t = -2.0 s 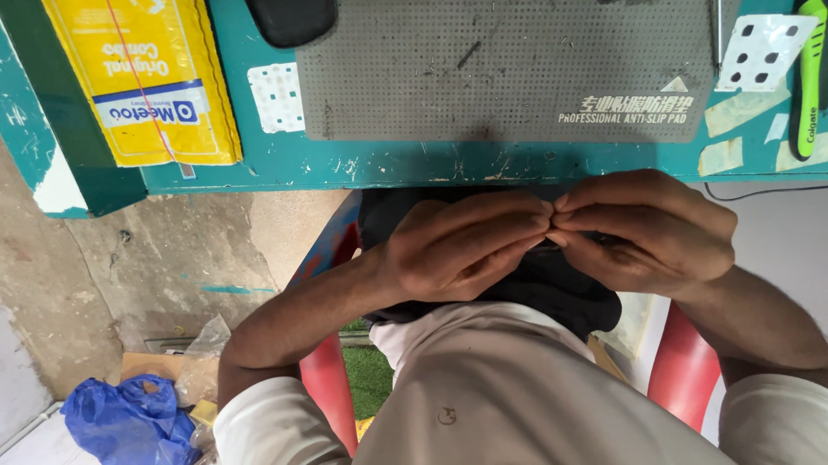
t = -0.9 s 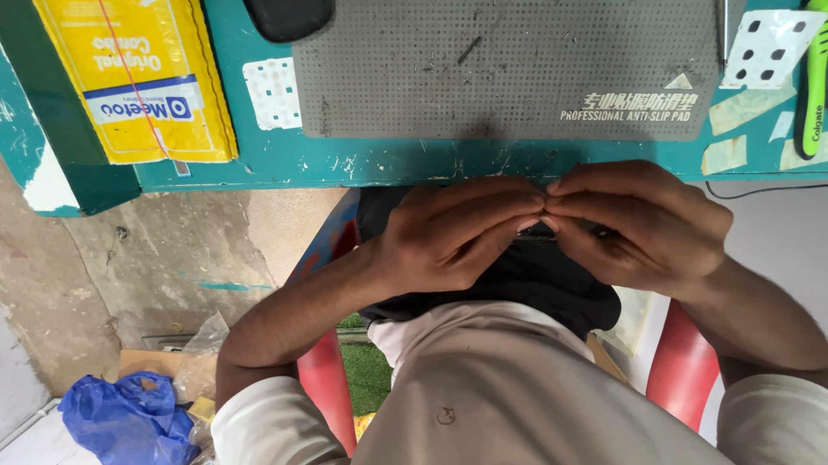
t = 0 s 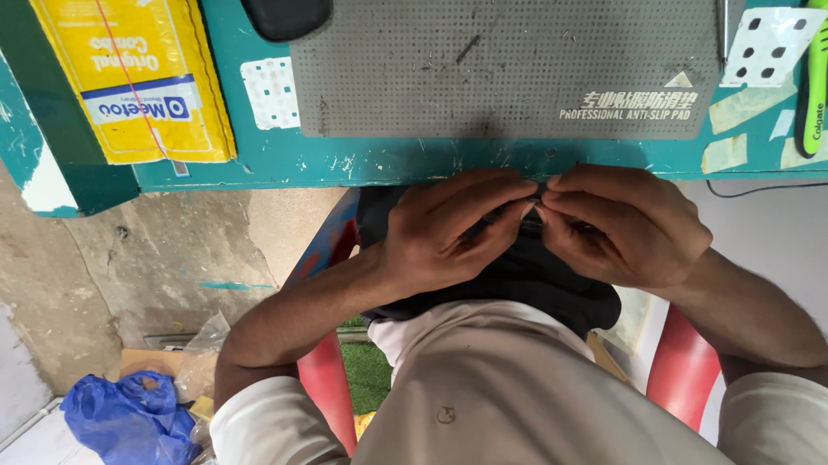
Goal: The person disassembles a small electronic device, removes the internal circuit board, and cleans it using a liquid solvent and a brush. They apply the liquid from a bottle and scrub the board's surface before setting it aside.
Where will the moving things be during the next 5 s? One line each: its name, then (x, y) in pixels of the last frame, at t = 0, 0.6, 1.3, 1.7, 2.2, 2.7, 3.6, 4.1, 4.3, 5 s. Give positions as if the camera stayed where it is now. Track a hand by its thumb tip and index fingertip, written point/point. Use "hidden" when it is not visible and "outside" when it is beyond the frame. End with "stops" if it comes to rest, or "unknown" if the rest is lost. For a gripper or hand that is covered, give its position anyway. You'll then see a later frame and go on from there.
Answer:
black plastic phone housing frame: (536, 222) (540, 224) (540, 225) (539, 227) (537, 225) (540, 224) (563, 220) (563, 221) (556, 216) (567, 176)
left hand: (526, 208)/(525, 183) (530, 209)/(528, 188) (520, 203)/(529, 174) (520, 206)/(519, 180) (521, 203)/(516, 179) (523, 202)/(524, 178) (535, 257)/(541, 155) (529, 244)/(541, 152) (514, 235)/(530, 141) (516, 216)/(515, 98)
right hand: (540, 198)/(557, 192) (544, 202)/(559, 197) (541, 187)/(554, 171) (547, 192)/(555, 176) (534, 189)/(545, 176) (540, 187)/(552, 172) (570, 174)/(562, 161) (581, 170)/(565, 156) (577, 178)/(563, 162) (582, 161)/(565, 158)

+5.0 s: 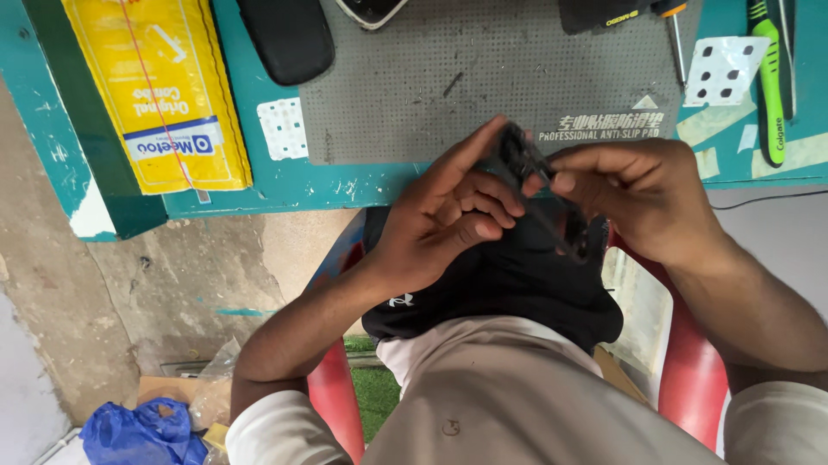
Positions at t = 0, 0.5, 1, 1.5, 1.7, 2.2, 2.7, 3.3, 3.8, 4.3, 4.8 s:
black plastic phone housing frame: (546, 191) (604, 125) (621, 109) (744, 74) (658, 130) (513, 172) (541, 195) (611, 202) (623, 170) (609, 155) (609, 155)
white-rimmed phone front with screen: (373, 8) (373, 8) (373, 8) (373, 8) (373, 8) (373, 8) (373, 8) outside (396, 43) (477, 189) (490, 200)
blue and silver phone circuit board: hidden hidden hidden hidden hidden hidden hidden hidden (421, 46) (503, 192) (518, 197)
left hand: (499, 226)/(494, 124) (480, 197)/(489, 124) (481, 196)/(494, 121) (473, 185)/(490, 123) (480, 192)/(495, 122) (474, 188)/(503, 151) (488, 200)/(503, 152) (415, 6)/outside (424, 76)/outside (491, 233)/(476, 131) (502, 250)/(470, 147)
right hand: (561, 178)/(546, 176) (612, 132)/(582, 150) (620, 132)/(580, 139) (706, 116)/(667, 128) (651, 134)/(636, 127) (569, 174)/(570, 141) (574, 211)/(572, 200) (616, 214)/(591, 186) (575, 193)/(615, 147) (563, 241)/(566, 166) (551, 239)/(549, 164)

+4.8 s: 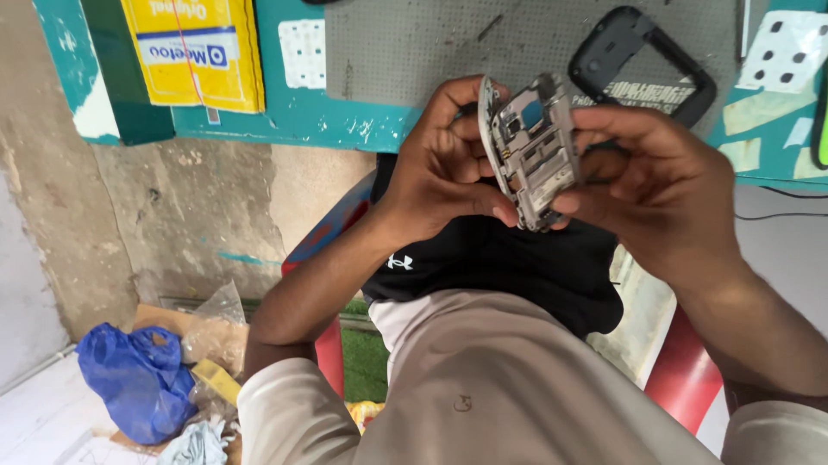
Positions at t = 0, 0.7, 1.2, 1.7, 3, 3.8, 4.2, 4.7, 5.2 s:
white-rimmed phone front with screen: (507, 155) (494, 212) (492, 240) (496, 255) (488, 234) (487, 216) outside outside hidden
blue and silver phone circuit board: (536, 152) (512, 213) (502, 236) (502, 253) (496, 230) (664, 126) outside outside (750, 42)
left hand: (512, 208)/(496, 96) (500, 217)/(493, 184) (490, 229)/(479, 215) (499, 254)/(487, 235) (486, 224)/(460, 210) (481, 227)/(461, 195) outside outside unknown
right hand: (563, 198)/(572, 120) (541, 236)/(545, 183) (524, 283)/(536, 260) (529, 270)/(530, 248) (531, 253)/(538, 195) (662, 159)/(749, 80) (767, 71)/outside (753, 58)/outside (741, 64)/outside

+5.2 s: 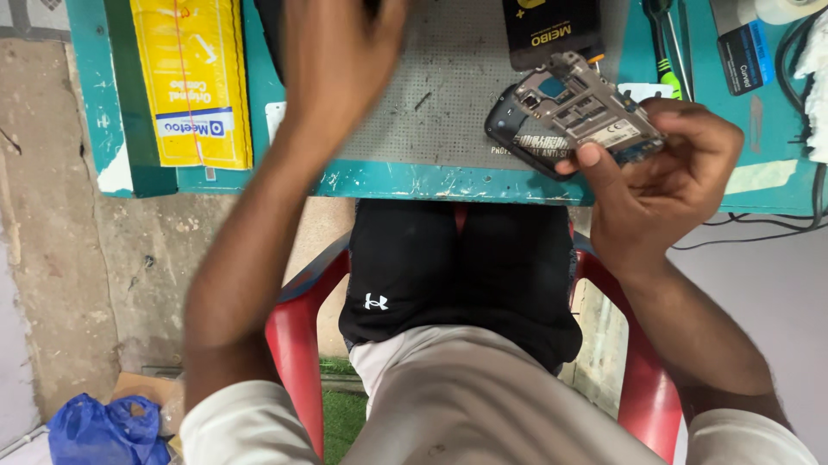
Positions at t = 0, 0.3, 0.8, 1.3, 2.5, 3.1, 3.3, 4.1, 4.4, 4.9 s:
black plastic phone housing frame: (524, 133) (524, 133) (524, 133) (524, 133) (524, 133) (524, 133) (524, 133) (524, 133) (563, 121) (589, 117)
blue and silver phone circuit board: (589, 114) (522, 133) (473, 144) (477, 147) (469, 161) (470, 157) (474, 158) (432, 185) (405, 172) (387, 167)
right hand: (586, 128)/(665, 90) (525, 171)/(580, 117) (496, 210)/(523, 140) (501, 211)/(524, 136) (491, 205)/(512, 162) (501, 199)/(510, 150) (503, 200)/(511, 154) (544, 166)/(596, 112) (546, 161)/(602, 94) (563, 147)/(614, 99)

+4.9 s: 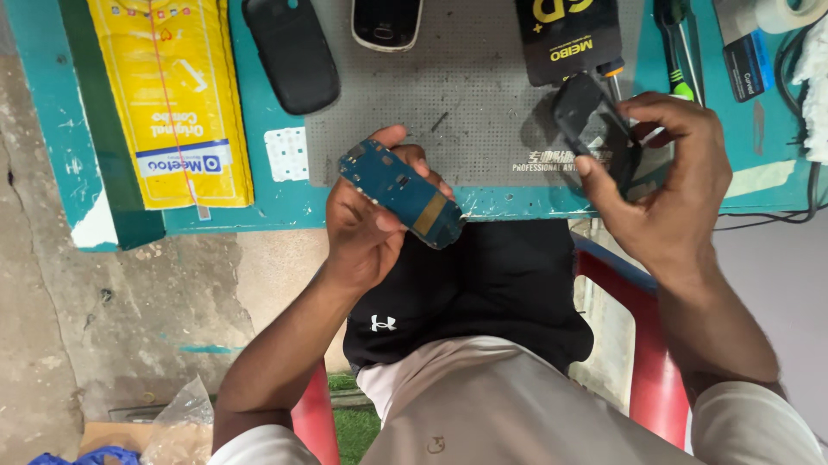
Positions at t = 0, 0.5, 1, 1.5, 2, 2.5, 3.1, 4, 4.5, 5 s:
blue and silver phone circuit board: (401, 194) (406, 196) (485, 188) (490, 184) (488, 182) (489, 185) (493, 215) (474, 207) (436, 152) (440, 157)
left hand: (390, 221)/(401, 132) (400, 212)/(400, 163) (460, 207)/(457, 180) (454, 206)/(469, 172) (454, 206)/(469, 167) (458, 211)/(469, 174) (471, 244)/(486, 206) (463, 225)/(467, 205) (420, 167)/(435, 148) (444, 182)/(434, 132)
right hand: (571, 164)/(626, 119) (563, 161)/(603, 125) (530, 222)/(547, 172) (518, 211)/(532, 176) (518, 210)/(526, 174) (523, 212)/(534, 177) (541, 202)/(544, 165) (566, 190)/(575, 137) unknown

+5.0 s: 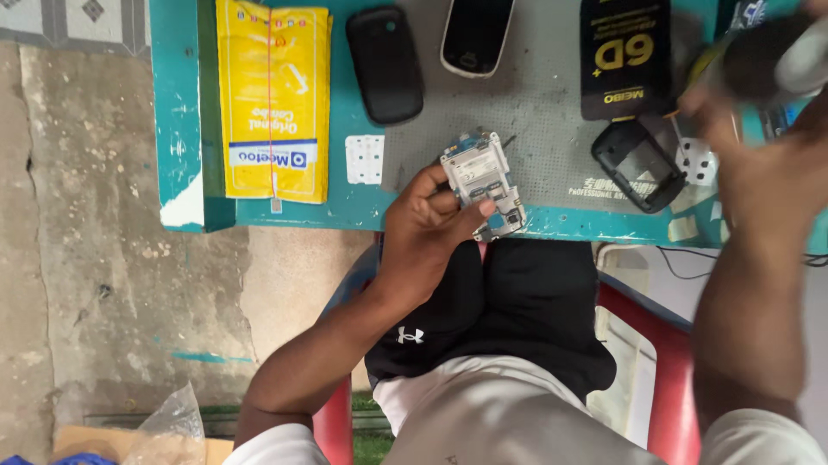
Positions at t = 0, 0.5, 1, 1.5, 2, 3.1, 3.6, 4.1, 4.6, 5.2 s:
dark solvent bottle: (763, 62) (594, 144) (607, 133) (611, 134) (618, 133) (619, 133) (617, 133) (670, 133) (804, 103) (750, 97)
left hand: (487, 208)/(476, 164) (485, 201)/(482, 170) (482, 200)/(480, 169) (483, 201)/(481, 172) (484, 200)/(481, 169) (484, 200)/(479, 167) (484, 200)/(481, 167) (478, 194)/(474, 161) (472, 198)/(465, 165) (475, 203)/(471, 171)
right hand: (709, 89)/(804, 20) (576, 149)/(586, 128) (585, 146)/(585, 129) (597, 154)/(584, 136) (584, 153)/(586, 138) (584, 160)/(585, 141) (587, 165)/(585, 139) (610, 154)/(714, 103) (811, 89)/(827, 88) (753, 97)/(797, 75)

